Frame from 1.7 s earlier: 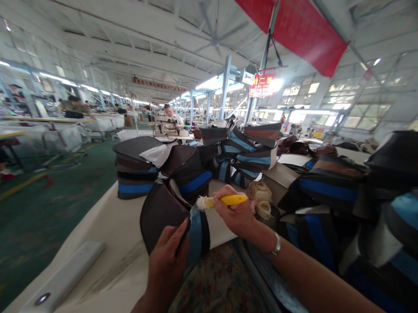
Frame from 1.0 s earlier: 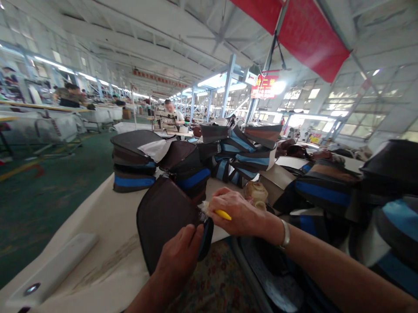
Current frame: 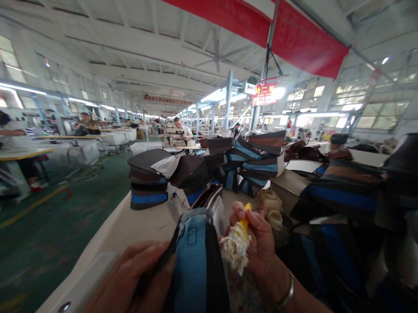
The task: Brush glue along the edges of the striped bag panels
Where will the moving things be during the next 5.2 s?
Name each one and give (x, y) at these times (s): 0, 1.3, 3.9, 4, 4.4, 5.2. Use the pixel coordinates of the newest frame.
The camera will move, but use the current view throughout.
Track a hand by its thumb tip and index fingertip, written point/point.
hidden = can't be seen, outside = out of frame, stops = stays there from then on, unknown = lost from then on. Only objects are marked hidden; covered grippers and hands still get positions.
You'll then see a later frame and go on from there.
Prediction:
yellow-handled glue brush: (242, 230) (228, 202) hidden (322, 184) (308, 189) (350, 195)
dark bag panel with teal stripe: (195, 252) (205, 255) (255, 123) stops
dark bag panel with blue stripe: (189, 170) (189, 170) (189, 170) (189, 170) (193, 168) (222, 210)
left hand: (173, 249)/(172, 240) (194, 230)/(191, 228) (205, 161)/(203, 157) (194, 166)/(190, 167) (195, 175)/(191, 174) (226, 259)/(230, 280)
right hand: (244, 207)/(240, 215) (218, 198)/(220, 204) unknown

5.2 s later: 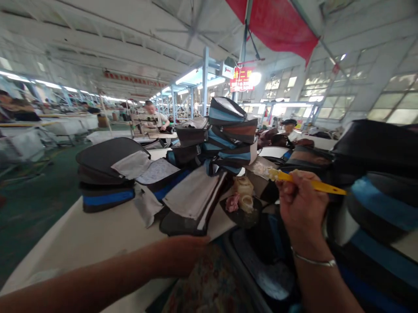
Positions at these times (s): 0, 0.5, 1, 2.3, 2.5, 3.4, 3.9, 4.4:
yellow-handled glue brush: (304, 183) (260, 193) (256, 192) (234, 187) (227, 189) (222, 185) (230, 182) (220, 185)
dark bag panel with blue stripe: (193, 204) (193, 210) (193, 219) (207, 213) (206, 213) (207, 214) (210, 212) (207, 210)
left hand: (190, 259)/(195, 278) (204, 255)/(209, 250) (185, 236)/(180, 223) (212, 208)/(217, 204) (213, 207)/(218, 207) (214, 211)/(219, 210) (215, 221)/(221, 213) (204, 220)/(211, 212)
right hand: (293, 172)/(296, 178) (253, 192)/(254, 194) (249, 192)/(249, 193) (226, 191)/(227, 194) (223, 193)/(222, 193) (218, 185)/(220, 189) (221, 187)/(229, 194) (216, 186)/(226, 193)

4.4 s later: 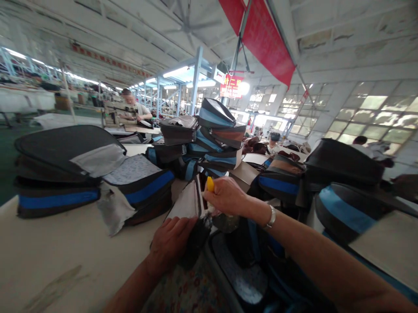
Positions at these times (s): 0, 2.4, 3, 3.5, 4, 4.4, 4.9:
yellow-handled glue brush: (210, 191) hidden hidden (216, 210) (216, 212) (219, 212) (236, 206)
dark bag panel with blue stripe: (191, 217) hidden hidden (182, 235) (183, 242) stops

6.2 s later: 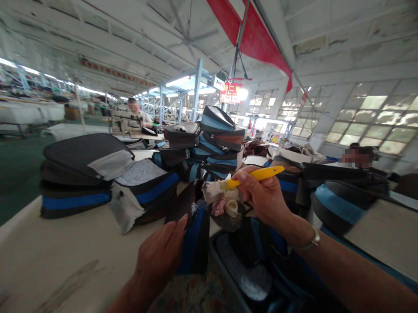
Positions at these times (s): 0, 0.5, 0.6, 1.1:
yellow-handled glue brush: (243, 180) (195, 200) (190, 202) (195, 192)
dark bag panel with blue stripe: (188, 228) (171, 241) (171, 241) (176, 243)
left hand: (182, 233)/(190, 221) (162, 226)/(155, 218) (169, 225)/(153, 216) (163, 222)/(164, 219)
right hand: (237, 177)/(233, 185) (206, 188)/(198, 196) (201, 192)/(195, 199) (192, 183)/(192, 191)

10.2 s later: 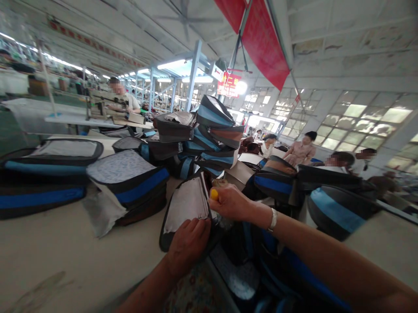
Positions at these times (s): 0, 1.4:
yellow-handled glue brush: (214, 197) (213, 188)
dark bag panel with white flap: (188, 213) (171, 241)
left hand: (206, 231)/(211, 222) (156, 222)/(158, 215)
right hand: (211, 200)/(216, 204) (207, 180)/(205, 191)

